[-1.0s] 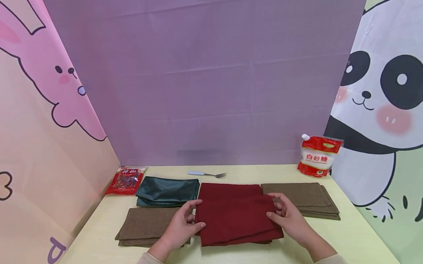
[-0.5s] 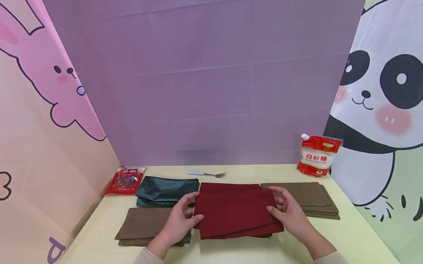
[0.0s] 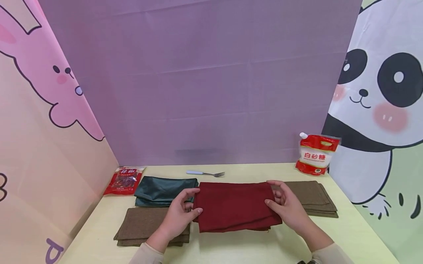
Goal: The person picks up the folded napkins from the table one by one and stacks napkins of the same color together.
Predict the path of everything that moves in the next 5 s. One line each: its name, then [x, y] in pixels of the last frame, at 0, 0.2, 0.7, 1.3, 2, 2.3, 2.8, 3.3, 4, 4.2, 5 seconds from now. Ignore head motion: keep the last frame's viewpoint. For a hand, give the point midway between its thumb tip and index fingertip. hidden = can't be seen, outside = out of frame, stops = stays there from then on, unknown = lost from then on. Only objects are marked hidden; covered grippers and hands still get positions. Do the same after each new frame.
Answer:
dark red folded napkin: [237, 208] [236, 206] [236, 205] [235, 200] [232, 188] [233, 185] [233, 184] [232, 186] [231, 191] stops
left hand: [210, 196] [210, 196] [209, 196] [209, 193] [208, 182] [210, 179] [210, 178] [211, 180] [211, 183] [211, 184] [212, 188]
right hand: [271, 189] [271, 188] [271, 188] [271, 183] [267, 173] [271, 173] [267, 176] [265, 178] [263, 183] [263, 184] [264, 186]

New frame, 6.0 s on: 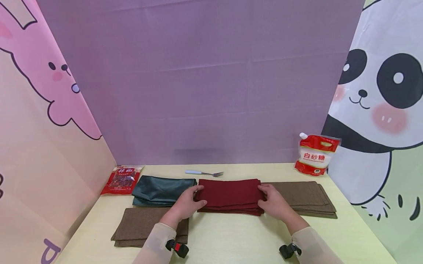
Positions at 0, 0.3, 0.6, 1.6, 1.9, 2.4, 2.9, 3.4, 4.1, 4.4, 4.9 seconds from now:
left hand: [213, 191] [213, 191] [213, 190] [209, 188] [199, 187] [179, 188] [163, 190] [150, 191] [144, 198] [142, 200] [142, 205]
right hand: [265, 191] [265, 191] [265, 189] [263, 183] [256, 182] [241, 183] [230, 185] [219, 188] [207, 199] [201, 204] [197, 211]

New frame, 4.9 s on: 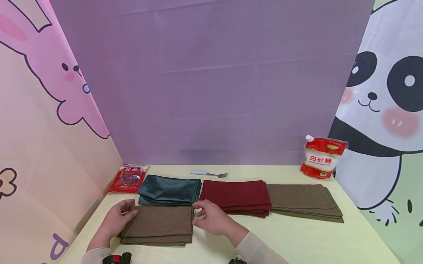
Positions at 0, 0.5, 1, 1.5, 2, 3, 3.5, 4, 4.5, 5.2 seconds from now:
brown folded napkin: [158, 224] [160, 226] [160, 227] [162, 227] [164, 228] [167, 222] [169, 218] [171, 215] [174, 210] [183, 203]
left hand: [148, 203] [149, 209] [149, 210] [150, 208] [152, 207] [152, 202] [151, 200] [152, 201] [153, 197] [159, 189]
right hand: [201, 211] [201, 217] [202, 221] [202, 215] [204, 213] [207, 208] [208, 202] [208, 195] [211, 190] [220, 185]

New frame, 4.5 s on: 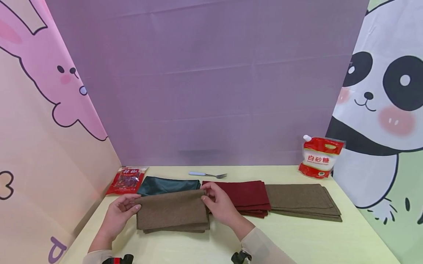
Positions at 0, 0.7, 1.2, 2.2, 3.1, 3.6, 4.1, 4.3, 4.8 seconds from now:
brown folded napkin: [173, 211] [182, 204] [191, 203] [209, 196] [220, 191] [228, 190] [239, 191] [245, 193] [254, 195]
left hand: [152, 198] [157, 190] [167, 188] [188, 185] [198, 184] [207, 184] [217, 183] [221, 184] [231, 187]
right hand: [210, 191] [219, 186] [230, 184] [245, 176] [255, 169] [264, 171] [275, 173] [280, 176] [287, 181]

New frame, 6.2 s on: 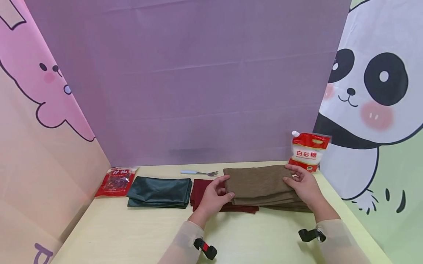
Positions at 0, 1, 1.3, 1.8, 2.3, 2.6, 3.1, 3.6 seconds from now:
brown folded napkin: [260, 185] [276, 188] [281, 189] [288, 191] [292, 193] stops
left hand: [239, 182] [257, 188] [262, 192] [269, 197] [272, 200] stops
right hand: [289, 169] [302, 172] [306, 173] [316, 175] [323, 180] [322, 183] stops

